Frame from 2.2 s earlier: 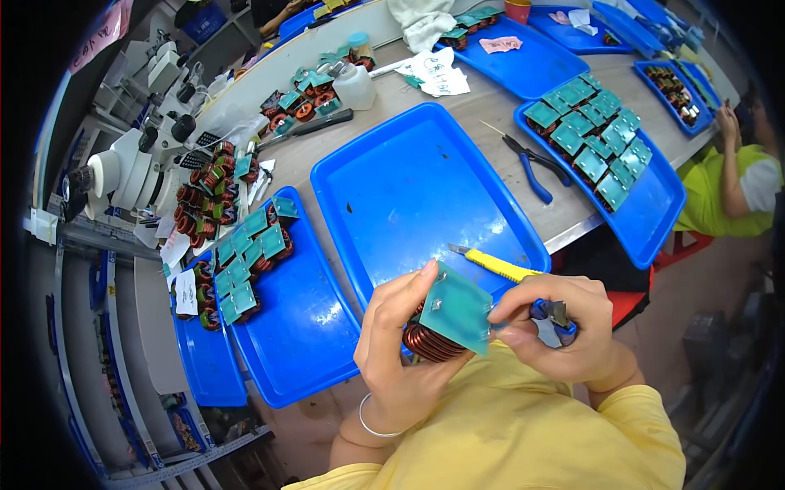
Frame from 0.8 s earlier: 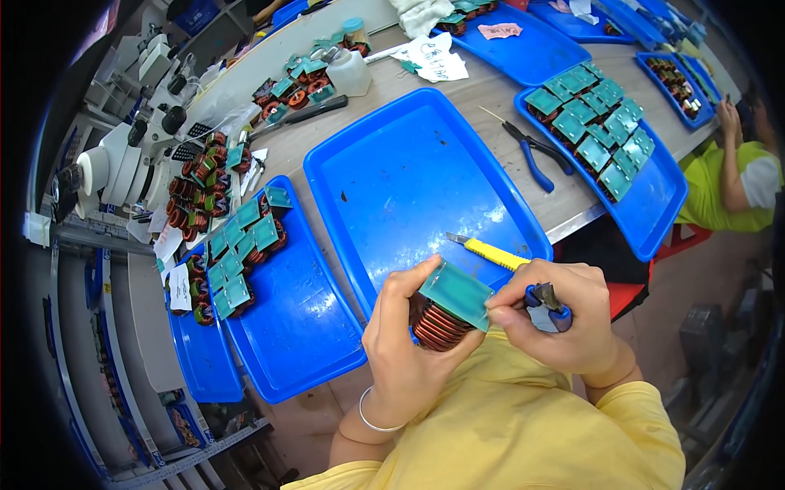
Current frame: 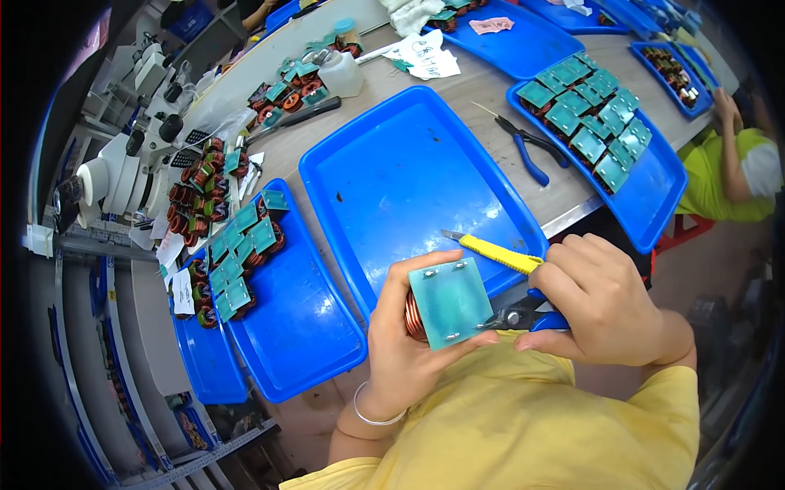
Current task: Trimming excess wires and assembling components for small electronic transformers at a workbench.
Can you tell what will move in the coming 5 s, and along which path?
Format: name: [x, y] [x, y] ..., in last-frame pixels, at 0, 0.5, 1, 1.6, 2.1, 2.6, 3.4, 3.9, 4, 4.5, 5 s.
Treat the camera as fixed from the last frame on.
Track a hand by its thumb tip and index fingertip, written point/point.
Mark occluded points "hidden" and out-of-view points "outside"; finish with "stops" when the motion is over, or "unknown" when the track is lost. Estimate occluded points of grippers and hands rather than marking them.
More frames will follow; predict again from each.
blue-handled flush cutters: [525, 318] [532, 323] [541, 324] [556, 292] [558, 297] [550, 293] [552, 303] [542, 284] [542, 282] [590, 278] [649, 236]
copper coil transformer with green board: [446, 304] [458, 308] [483, 301] [484, 336] [487, 339] [490, 337] [504, 334] [503, 308] [500, 303] [464, 290] [639, 219]
left hand: [505, 345]/[438, 256] [515, 355]/[454, 259] [529, 355]/[489, 261] [525, 391]/[502, 288] [525, 390]/[506, 292] [525, 377]/[517, 287] [535, 366]/[534, 286] [529, 347]/[522, 270] [530, 337]/[512, 260] [401, 281]/[511, 237] [484, 282]/[454, 214]
right hand: [516, 341]/[548, 285] [523, 347]/[559, 290] [528, 357]/[560, 292] [542, 327]/[575, 268] [544, 333]/[579, 273] [538, 330]/[570, 270] [534, 340]/[571, 277] [529, 317]/[562, 275] [532, 313]/[562, 272] [552, 312]/[571, 278] [613, 249]/[643, 235]

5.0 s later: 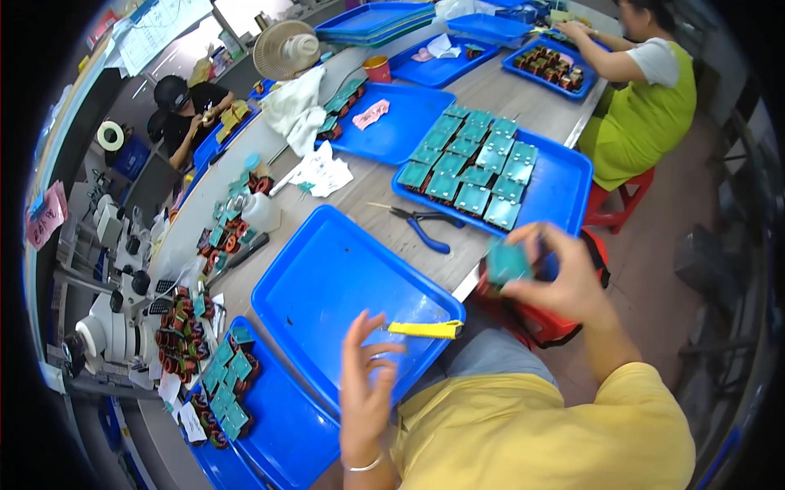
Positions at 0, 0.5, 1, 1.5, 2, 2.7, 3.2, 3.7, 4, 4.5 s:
blue-handled flush cutters: [545, 260] [553, 128] [590, 124] [405, 311] [411, 342] [413, 353] [431, 353] [428, 344] [424, 356] [447, 391]
copper coil transformer with green board: [507, 263] [540, 131] [522, 141] stops
copper coil transformer with green board: [243, 366] [243, 366] [245, 365] [312, 389] [374, 385] [397, 392] [388, 382] [399, 387] [379, 390] [384, 394]
left hand: [389, 366]/[363, 316] [242, 392]/[230, 384] [261, 368]/[236, 354] [317, 415]/[303, 357] [390, 411]/[361, 362] [363, 401]/[399, 356] [407, 417]/[379, 352] [377, 419]/[398, 354] [383, 426]/[389, 351] [431, 423]/[378, 359]
right hand: [512, 289]/[539, 261] [546, 133]/[557, 125] [573, 127]/[568, 127] [408, 343]/[392, 299] [387, 401]/[373, 347] [404, 422]/[386, 357] [402, 410]/[394, 344] [412, 409]/[398, 342] [403, 409]/[397, 342] [448, 421]/[463, 367]

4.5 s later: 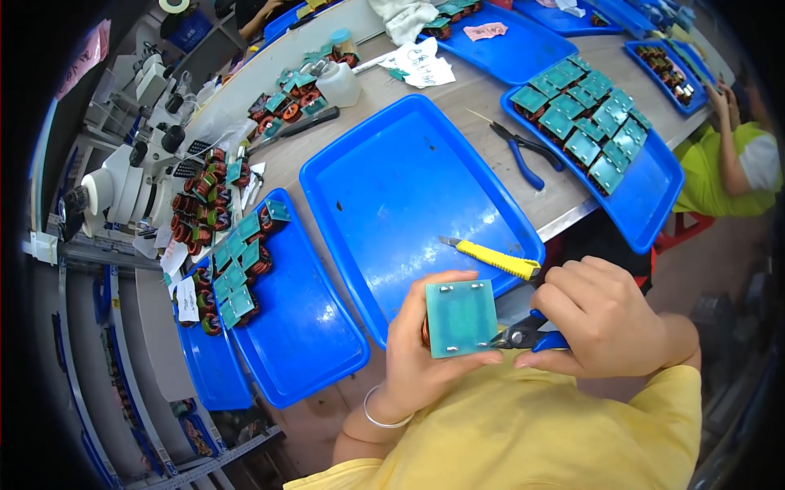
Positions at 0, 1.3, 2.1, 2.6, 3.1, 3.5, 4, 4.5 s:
blue-handled flush cutters: [527, 334] [550, 318] [550, 333] [561, 291] [557, 300] [554, 301] [551, 298] [547, 287]
copper coil transformer with green board: [460, 318] [504, 302] [512, 316] [506, 330] [513, 340] [518, 325] [522, 319] [525, 313]
left hand: [509, 368]/[459, 275] [523, 336]/[499, 270] [534, 355]/[509, 273] [526, 369]/[503, 282] [530, 378]/[516, 290] [532, 367]/[518, 282] unknown
right hand: [515, 370]/[554, 313] [538, 347]/[567, 304] [537, 361]/[571, 310] [546, 324]/[581, 274] [543, 331]/[577, 279] [541, 335]/[573, 284] [537, 333]/[568, 278] [539, 316]/[563, 279]

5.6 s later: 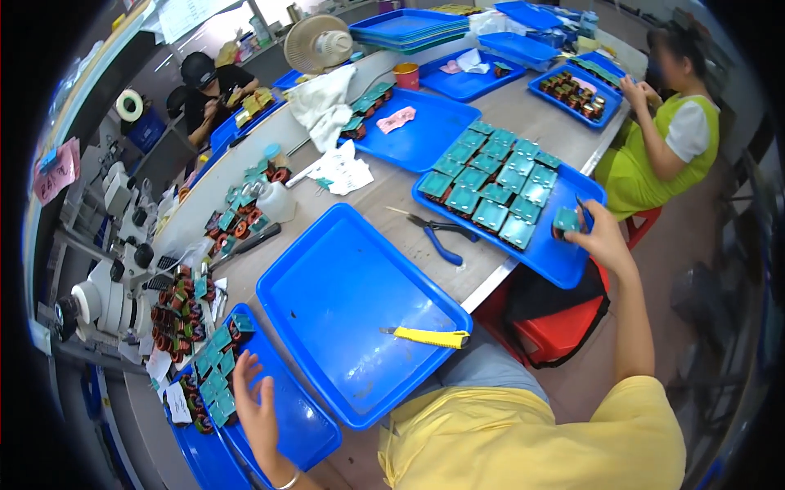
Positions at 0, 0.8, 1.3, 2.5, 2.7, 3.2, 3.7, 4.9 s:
blue-handled flush cutters: [584, 217] [598, 246] [434, 327] [453, 341] [454, 342] [442, 365] [432, 367] [465, 352]
copper coil transformer with green board: [567, 222] [543, 252] stops
copper coil transformer with green board: [228, 364] [236, 371] [314, 392] [362, 381] [360, 375] [344, 383] [351, 412] [372, 402]
left hand: [267, 378]/[246, 353] [254, 373]/[228, 354] [354, 399]/[315, 358] [413, 410]/[377, 349] [381, 396]/[374, 345] [364, 399]/[370, 345] [399, 430]/[367, 362] [377, 445]/[411, 370]
right hand: [570, 237]/[581, 215] [584, 253]/[579, 235] [421, 365]/[414, 329] [405, 395]/[418, 339] [409, 391]/[415, 333] [434, 398]/[435, 351] [441, 399]/[442, 346] [444, 394]/[438, 354]

